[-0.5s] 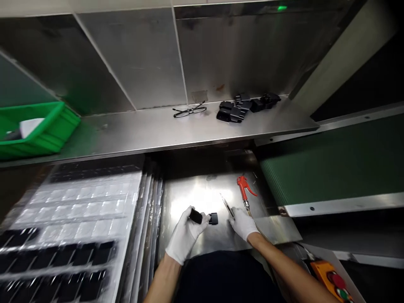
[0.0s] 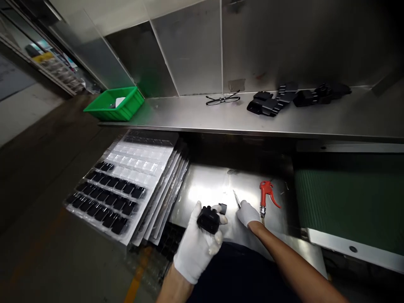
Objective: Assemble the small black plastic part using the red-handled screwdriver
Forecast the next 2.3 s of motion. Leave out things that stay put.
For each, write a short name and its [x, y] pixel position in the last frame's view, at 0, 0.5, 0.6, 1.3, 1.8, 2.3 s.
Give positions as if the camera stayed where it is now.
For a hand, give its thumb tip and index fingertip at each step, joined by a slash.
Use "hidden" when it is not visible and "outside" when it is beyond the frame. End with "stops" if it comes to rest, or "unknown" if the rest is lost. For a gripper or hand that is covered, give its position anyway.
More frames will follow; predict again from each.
small black plastic housing: [208, 221] [213, 221] [208, 216] [192, 197] stops
left hand: [204, 202]/[219, 209] [204, 209]/[224, 200] [199, 207]/[220, 198] [189, 191]/[204, 191] [184, 187]/[199, 188] [182, 190]/[203, 189]

